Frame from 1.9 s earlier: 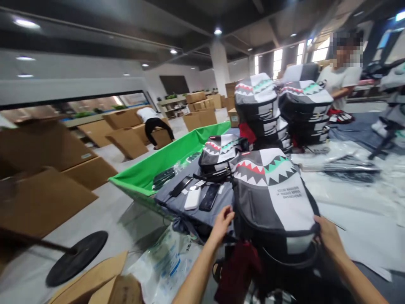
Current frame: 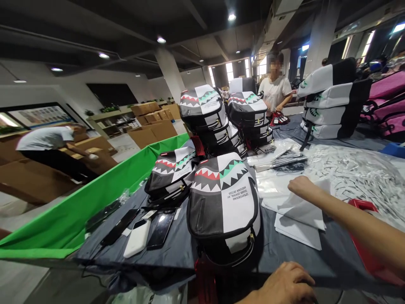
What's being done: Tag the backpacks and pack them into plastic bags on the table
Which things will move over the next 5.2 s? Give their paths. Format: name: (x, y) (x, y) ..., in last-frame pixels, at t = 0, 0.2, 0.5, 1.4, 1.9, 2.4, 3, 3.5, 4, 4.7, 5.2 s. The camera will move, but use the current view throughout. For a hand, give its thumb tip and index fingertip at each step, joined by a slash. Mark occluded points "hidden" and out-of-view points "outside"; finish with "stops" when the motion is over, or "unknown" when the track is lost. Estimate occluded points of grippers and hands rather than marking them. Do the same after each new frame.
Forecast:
bunch of long white wrapping sheets: (300, 203) (299, 203) (297, 204) (287, 186) (289, 185) (291, 194) (295, 209) stops
translucent white wrapping sheet: (297, 231) (297, 231) (297, 231) (297, 231) (297, 231) (297, 231) (290, 225) (294, 233) (299, 251) (230, 282) (215, 272)
left hand: outside/(319, 295) (307, 267)/(308, 243) (282, 205)/(275, 190) (300, 215)/(296, 204) (295, 189)/(291, 187) (340, 284)/(332, 263) (287, 285)/(291, 285) (295, 234)/(288, 233) (290, 245)/(287, 253) (210, 247)/(209, 254) (222, 262)/(225, 255)

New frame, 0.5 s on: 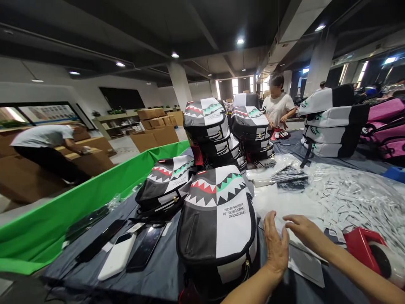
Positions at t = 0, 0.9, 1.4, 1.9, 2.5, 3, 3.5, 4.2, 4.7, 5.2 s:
bunch of long white wrapping sheets: (297, 230) (286, 206) (288, 206) (291, 216) (295, 234) stops
translucent white wrapping sheet: (306, 266) (306, 266) (306, 266) (306, 266) (289, 255) (294, 266) (300, 291) outside outside outside
left hand: (280, 228)/(273, 210) (300, 242)/(295, 228) (295, 210)/(291, 208) outside outside (295, 266)/(287, 263) (290, 279)/(285, 290) (198, 276)/(195, 286) (210, 300)/(214, 290) outside/(226, 293)
right hand: (293, 225)/(282, 224) (297, 197)/(294, 200) (301, 193)/(296, 195) unknown

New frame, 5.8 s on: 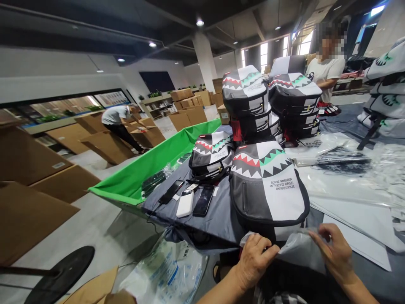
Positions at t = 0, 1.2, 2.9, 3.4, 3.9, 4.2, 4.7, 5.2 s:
black and white shark-mouth backpack: (268, 187) (268, 187) (282, 185) (268, 181) (276, 189) (273, 192) (271, 193) (275, 193)
translucent white wrapping sheet: (294, 252) (283, 246) (300, 187) (281, 206) (290, 215) (288, 237) (286, 244) (293, 249)
left hand: (275, 248)/(277, 247) (276, 250)/(285, 245) (267, 182)/(264, 183) (260, 205)/(260, 207) (264, 211)/(262, 219) (278, 248)/(267, 243) (268, 242)/(267, 238) (275, 250)/(271, 251)
right hand: (307, 232)/(313, 233) (306, 241)/(299, 235) (315, 192)/(315, 179) unknown

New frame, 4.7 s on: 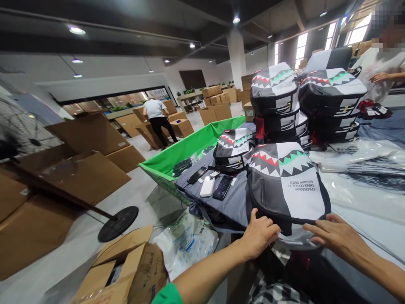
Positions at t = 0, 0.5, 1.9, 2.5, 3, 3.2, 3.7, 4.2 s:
black and white shark-mouth backpack: (286, 187) (290, 187) (310, 185) stops
translucent white wrapping sheet: (294, 238) (301, 245) (291, 249) (310, 246) (300, 235) (297, 236) (304, 239) (311, 237)
left hand: (277, 234)/(276, 231) (283, 242)/(279, 243) (275, 268)/(285, 262) (310, 244)/(303, 261) unknown
right hand: (314, 232)/(303, 226) (319, 230)/(318, 242) (317, 232)/(321, 241) (330, 228)/(321, 232) (313, 241)/(306, 235) (320, 237)/(318, 243) (321, 237)/(312, 234) (317, 237)/(310, 228)

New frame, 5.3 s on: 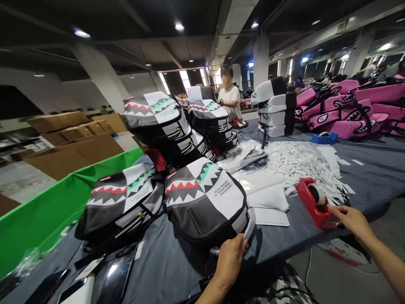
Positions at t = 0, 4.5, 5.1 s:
small translucent plastic bag: (271, 218) (261, 214) (265, 218)
right hand: (326, 204)/(331, 211) (261, 214)/(267, 212) (262, 212)/(267, 212)

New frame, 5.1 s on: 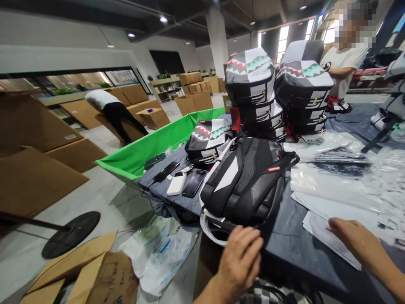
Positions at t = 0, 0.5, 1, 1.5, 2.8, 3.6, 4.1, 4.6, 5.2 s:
small translucent plastic bag: (328, 236) (321, 283) (281, 242) (277, 243) (263, 259) (253, 269) (258, 267) (256, 266) (266, 272)
dark red hang tag: hidden hidden hidden (251, 263) (267, 273) (254, 280) (260, 278) (258, 280) (268, 283)
left hand: (254, 250)/(262, 233) (315, 287)/(293, 268) (265, 254)/(258, 240) (249, 245)/(257, 261) (251, 236)/(252, 236) (248, 242)/(252, 239) (255, 240)/(249, 236) (254, 239)/(253, 240) (255, 240)/(263, 232)
right hand: (324, 227)/(330, 231) (322, 267)/(322, 268) (307, 267)/(298, 258) (280, 249)/(282, 247) (256, 236)/(262, 235) (256, 259)/(250, 251) (254, 240)/(257, 236) (255, 251)/(254, 242) (252, 237)/(259, 243)

